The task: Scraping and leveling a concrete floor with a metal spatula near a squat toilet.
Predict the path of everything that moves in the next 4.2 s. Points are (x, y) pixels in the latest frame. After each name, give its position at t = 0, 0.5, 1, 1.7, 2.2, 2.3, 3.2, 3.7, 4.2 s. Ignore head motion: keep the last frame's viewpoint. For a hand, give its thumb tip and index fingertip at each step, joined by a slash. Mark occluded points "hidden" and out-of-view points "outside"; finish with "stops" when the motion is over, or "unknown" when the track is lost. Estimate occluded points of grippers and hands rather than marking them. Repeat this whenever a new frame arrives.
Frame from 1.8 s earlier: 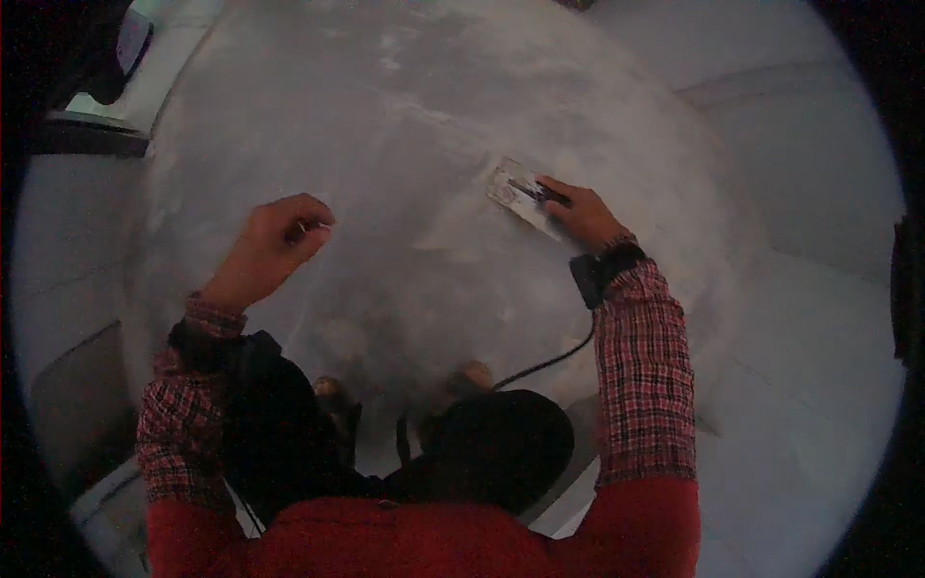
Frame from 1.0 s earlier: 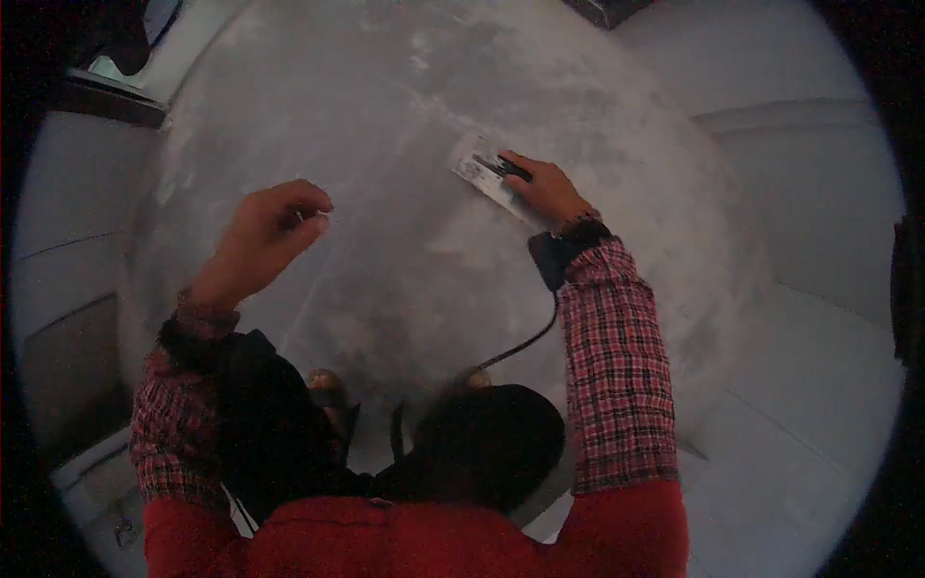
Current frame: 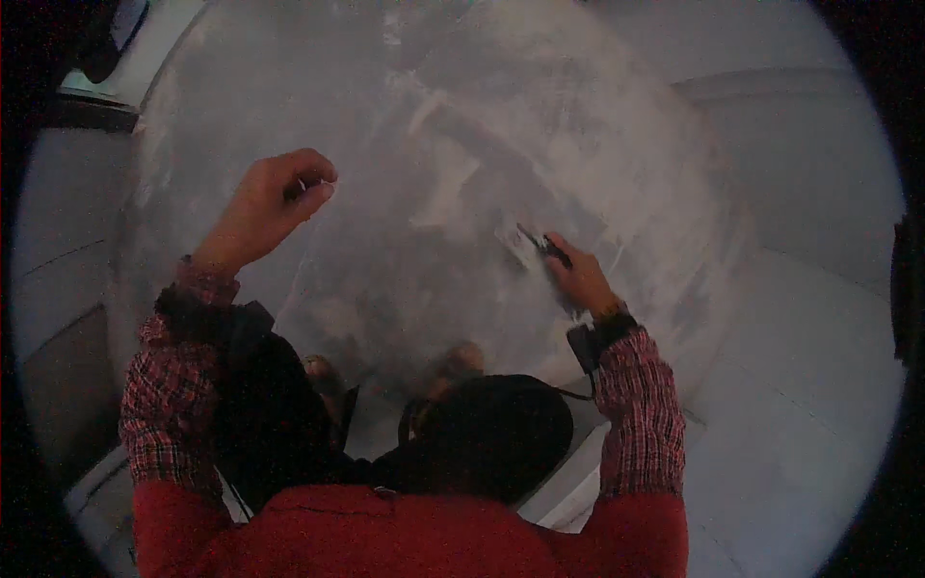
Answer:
metal trowel with black handle: (539, 260) (580, 316) (543, 304) (455, 240) (499, 254) (518, 217) (488, 150) (356, 82) (346, 48)
small thin white stick: (312, 184) (378, 183) (372, 192) (221, 165) (294, 182) (311, 171) hidden hidden hidden
left hand: (330, 193)/(331, 186) (392, 192)/(391, 184) (398, 199)/(397, 192) (246, 168)/(249, 162) (303, 189)/(304, 182) (314, 177)/(315, 172) (134, 245)/(140, 242) (119, 268)/(124, 264) (95, 264)/(101, 260)
right hand: (549, 257)/(547, 231) (584, 322)/(584, 299) (548, 312)/(545, 280) (463, 243)/(470, 215) (505, 246)/(513, 219) (525, 208)/(534, 175) (501, 149)/(497, 110) (371, 74)/(369, 45) (349, 32)/(355, 13)

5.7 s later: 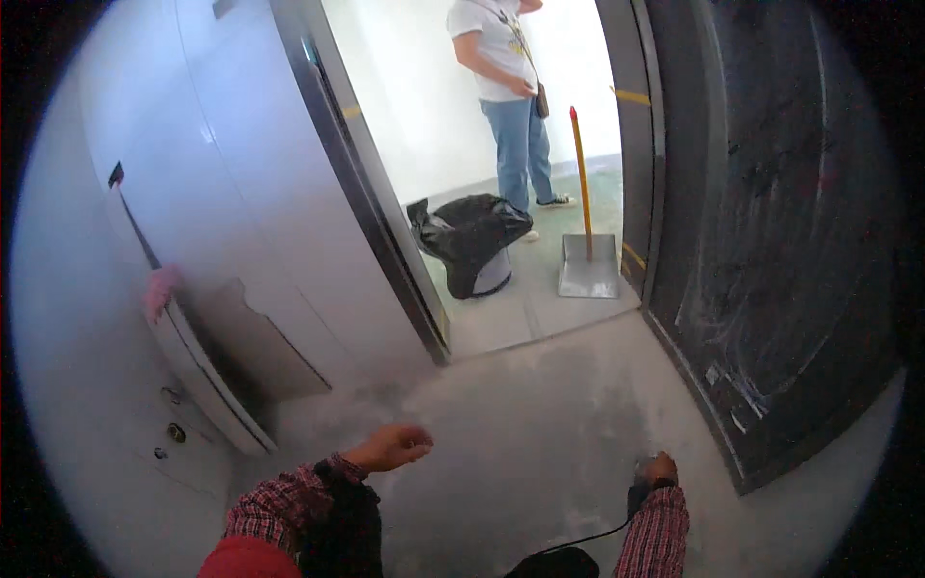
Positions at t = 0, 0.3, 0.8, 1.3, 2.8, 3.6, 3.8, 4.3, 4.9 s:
metal trowel with black handle: (645, 468) (670, 467) (658, 463) (663, 472) (665, 490) (701, 466) (727, 473) (714, 448) (728, 462)
left hand: (433, 452)/(433, 447) (502, 462)/(504, 453) (582, 472)/(584, 468) (597, 468)/(606, 464) (693, 447)/(700, 445) (718, 431)/(728, 429) (720, 413)/(728, 410) (721, 403)/(729, 397) (715, 391)/(725, 386)
right hand: (647, 463)/(660, 459) (667, 466)/(676, 459) (653, 462)/(671, 460) (661, 461)/(676, 463) (678, 488)/(693, 487) (703, 464)/(707, 466) (730, 464)/(733, 463) (721, 438)/(728, 443) (739, 451)/(750, 454)

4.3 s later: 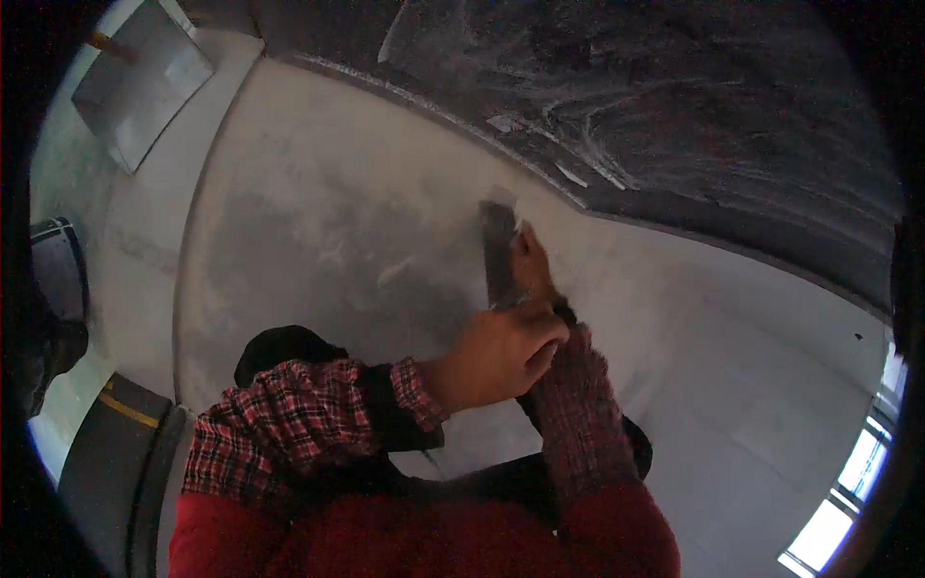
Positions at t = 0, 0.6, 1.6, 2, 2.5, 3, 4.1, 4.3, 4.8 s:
metal trowel with black handle: (502, 253) (510, 219) (461, 233) (449, 222) (440, 239) (385, 265) (345, 230) (333, 207) (332, 197)
left hand: (551, 351)/(560, 335) (547, 372)/(559, 356) (535, 394)/(543, 381) (531, 388)/(536, 378) (538, 375)/(543, 363) (513, 377)/(526, 355) (459, 390)/(465, 368) (450, 374)/(452, 358) (404, 369)/(398, 346)
right hand: (505, 239)/(510, 226) (521, 206)/(532, 192) (458, 248)/(471, 228) (455, 222)/(466, 206) (437, 233)/(449, 209) (402, 249)/(411, 218) (350, 220)/(356, 187) (338, 199)/(345, 166) (333, 183)/(343, 150)

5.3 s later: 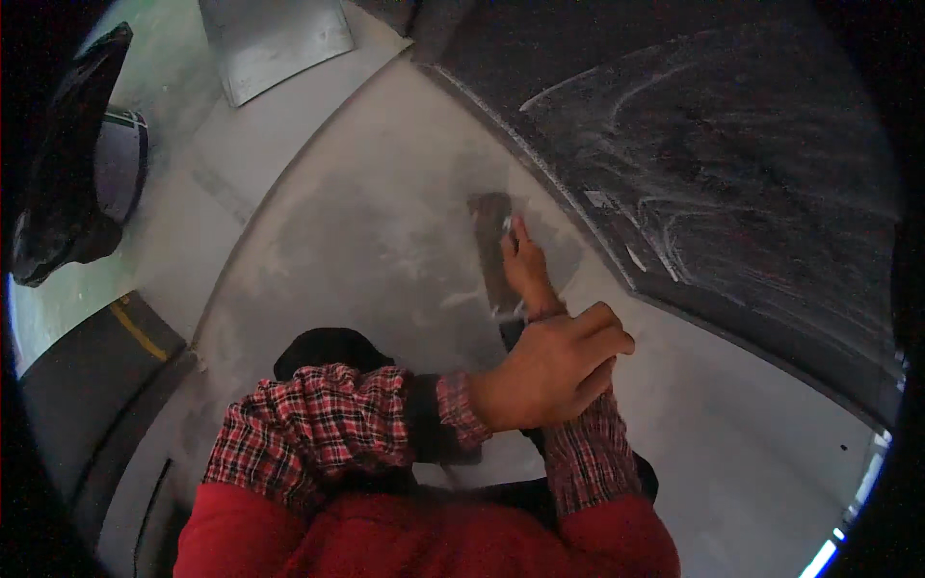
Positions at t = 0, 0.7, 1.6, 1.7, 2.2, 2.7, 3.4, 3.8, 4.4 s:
metal trowel with black handle: (497, 251) (536, 220) (547, 279) (533, 289) (580, 280) (549, 304) (536, 305) (519, 328) (460, 229)
left hand: (607, 366)/(626, 348) (618, 387)/(639, 370) (600, 392)/(616, 377) (596, 396)/(613, 381) (596, 425)/(611, 412) (591, 431)/(604, 420) (584, 443)/(597, 432) (599, 435)/(612, 422) (613, 414)/(625, 399)
right hand: (510, 232)/(521, 212) (546, 212)/(561, 195) (558, 265)/(574, 251) (555, 280)/(569, 263) (572, 280)/(586, 267) (570, 309)/(575, 300) (540, 321)/(553, 314) (522, 328)/(538, 305) (471, 240)/(474, 216)

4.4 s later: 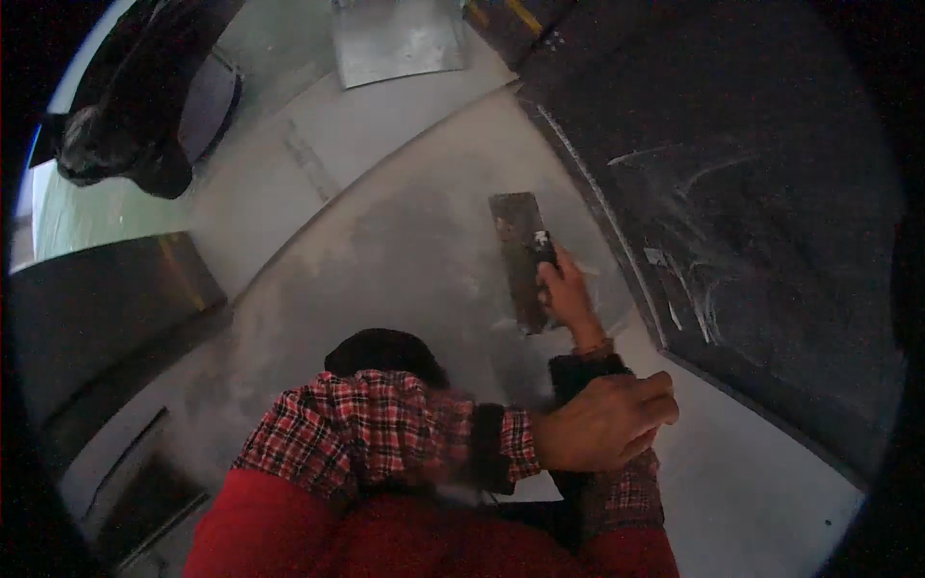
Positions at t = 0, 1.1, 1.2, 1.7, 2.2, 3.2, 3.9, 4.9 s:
metal trowel with black handle: (526, 262) (504, 297) (499, 263) (502, 285) (482, 264) (459, 299) (460, 280) (482, 268)
left hand: (650, 433)/(664, 419) (706, 364)/(717, 345) (712, 365)/(724, 344) (703, 345)/(711, 323) (694, 337)/(700, 314) (662, 343)/(663, 324) (646, 325)/(643, 304) (636, 315)/(637, 288)
right hand: (535, 274)/(539, 253) (502, 289)/(499, 280) (495, 264)/(493, 254) (491, 271)/(494, 257) (478, 254)/(479, 245) (448, 284)/(453, 270) (447, 270)/(453, 262) (474, 252)/(479, 246)

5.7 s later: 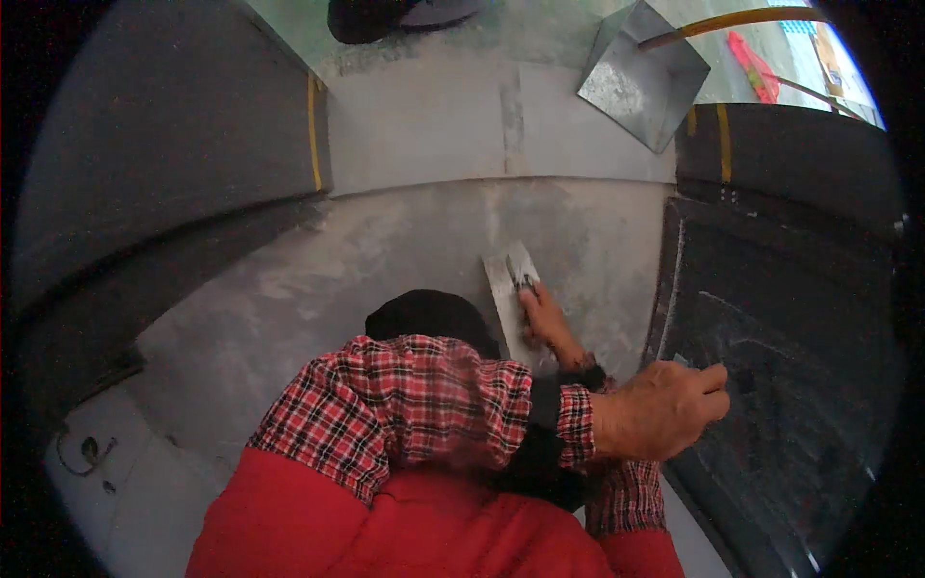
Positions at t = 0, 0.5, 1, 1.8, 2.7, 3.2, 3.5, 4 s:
metal trowel with black handle: (517, 299) (516, 274) (517, 277) (539, 346) (546, 346) (549, 328) (553, 304) (546, 244)
left hand: (697, 427)/(707, 411) (700, 434)/(713, 415) (701, 433)/(712, 413) (677, 450)/(695, 435) (656, 486)/(674, 472) (664, 408)/(675, 398) (658, 379)/(667, 372) (628, 367)/(639, 353)
right hand: (524, 284)/(528, 271) (520, 276)/(520, 249) (523, 275)/(523, 247) (560, 334)/(570, 322) (558, 337)/(570, 325) (559, 316)/(569, 302) (565, 304)/(579, 286) (571, 241)/(580, 222)

